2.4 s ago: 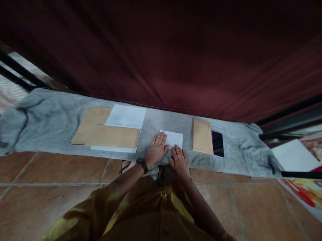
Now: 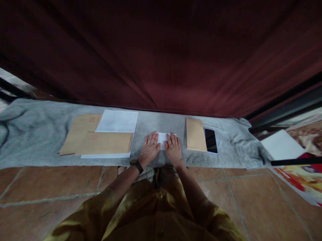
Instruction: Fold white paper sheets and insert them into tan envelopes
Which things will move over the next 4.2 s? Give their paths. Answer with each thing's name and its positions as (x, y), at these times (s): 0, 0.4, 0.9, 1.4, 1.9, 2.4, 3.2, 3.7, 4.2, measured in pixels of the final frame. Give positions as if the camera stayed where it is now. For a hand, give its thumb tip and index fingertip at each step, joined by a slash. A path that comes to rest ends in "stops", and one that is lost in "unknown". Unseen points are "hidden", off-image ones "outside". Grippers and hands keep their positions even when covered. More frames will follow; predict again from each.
left hand: (159, 144)/(158, 135) (155, 146)/(154, 136) (152, 148)/(153, 138) (156, 159)/(154, 149) (156, 159)/(154, 149) (157, 160)/(157, 149) (158, 160)/(158, 150) (158, 159)/(158, 150) (157, 158)/(157, 148)
right hand: (166, 143)/(167, 135) (170, 144)/(172, 136) (171, 144)/(173, 136) (171, 144)/(173, 136) (174, 145)/(175, 137) (164, 156)/(162, 147) (173, 156)/(173, 147) (175, 143)/(174, 141) (176, 144)/(175, 145)

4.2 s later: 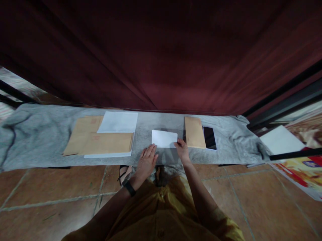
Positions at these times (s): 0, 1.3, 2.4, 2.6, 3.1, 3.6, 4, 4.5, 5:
folded white paper: (165, 139) (163, 144) stops
left hand: (157, 156)/(157, 147) (153, 148)/(151, 141) (158, 153)/(159, 143) (158, 153)/(159, 143) (158, 152)/(159, 143) (158, 152)/(159, 143) (160, 149)/(161, 140) (157, 150)/(155, 140) (154, 152)/(154, 144)
right hand: (175, 142)/(174, 143) (163, 149)/(160, 142) (166, 150)/(167, 142) (169, 150)/(170, 141) (171, 149)/(173, 141) (165, 149)/(164, 141) (164, 149)/(165, 141) (165, 149)/(165, 141) (166, 149)/(169, 141)

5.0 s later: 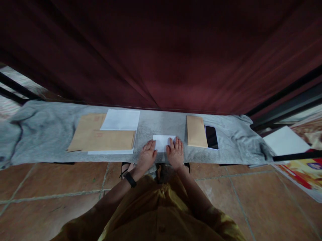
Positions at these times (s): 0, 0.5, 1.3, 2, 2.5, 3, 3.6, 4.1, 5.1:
left hand: (156, 150)/(155, 142) (155, 146)/(154, 138) (155, 151)/(160, 143) (159, 151)/(165, 145) (155, 146)/(160, 141) (155, 137)/(153, 142) (160, 145)/(160, 144) (160, 145)/(160, 141) (148, 147)/(151, 141)
right hand: (168, 147)/(170, 139) (169, 148)/(170, 140) (169, 150)/(170, 142) (169, 151)/(170, 142) (174, 149)/(174, 140) (180, 141)/(178, 142) (182, 141)/(181, 140) (180, 149)/(179, 142) (172, 153)/(169, 145)

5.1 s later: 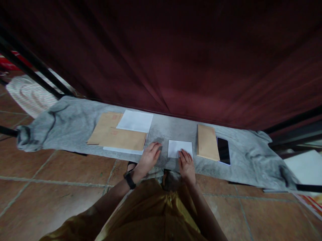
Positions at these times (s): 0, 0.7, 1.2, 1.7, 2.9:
left hand: (159, 151)/(162, 145) (135, 151)/(134, 134) (136, 151)/(133, 134) (136, 152)/(133, 134) (133, 157)/(137, 135)
right hand: (181, 160)/(178, 152) (173, 153)/(170, 147) unknown

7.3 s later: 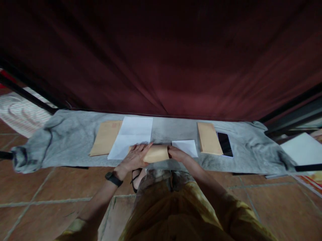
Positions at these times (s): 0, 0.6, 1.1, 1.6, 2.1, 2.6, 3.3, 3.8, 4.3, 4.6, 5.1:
left hand: (147, 162)/(153, 143) (144, 162)/(148, 142) (145, 167)/(149, 143) (140, 167)/(144, 143) (140, 164)/(143, 142) (140, 163)/(144, 143) (147, 163)/(150, 143) (150, 161)/(153, 142) stops
right hand: (161, 150)/(158, 148) (164, 160)/(162, 156) (167, 157)/(166, 159) (167, 157)/(166, 159) (167, 155)/(166, 156) (163, 152)/(162, 152) (164, 152)/(162, 153) (166, 154)/(165, 156) (190, 153)/(194, 147) (190, 152)/(196, 146) (194, 152)/(193, 152)

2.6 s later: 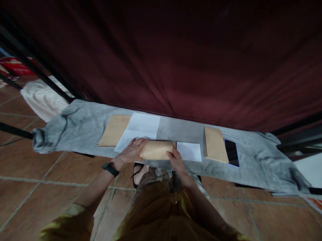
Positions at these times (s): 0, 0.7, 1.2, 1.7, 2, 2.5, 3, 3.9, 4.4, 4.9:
folded white paper: (189, 151) (189, 151) (189, 151) (188, 150) (187, 151) (189, 150) (189, 151) (186, 151) (183, 151) (180, 152)
left hand: (143, 159)/(149, 140) (151, 160)/(156, 141) (153, 158)/(159, 141) (153, 158)/(159, 140) (154, 158)/(159, 139) (153, 157)/(159, 139) (153, 158)/(158, 139) (154, 157)/(159, 138) (155, 157)/(161, 139) (156, 158)/(162, 140)
right hand: (167, 152)/(166, 151) (168, 152)/(166, 152) (171, 153)/(169, 156) (195, 156)/(198, 150) (194, 155)/(200, 150) (198, 156)/(197, 155) (200, 155)/(198, 155) (196, 153)/(193, 154) (193, 155)/(191, 157) (188, 156)/(185, 154)

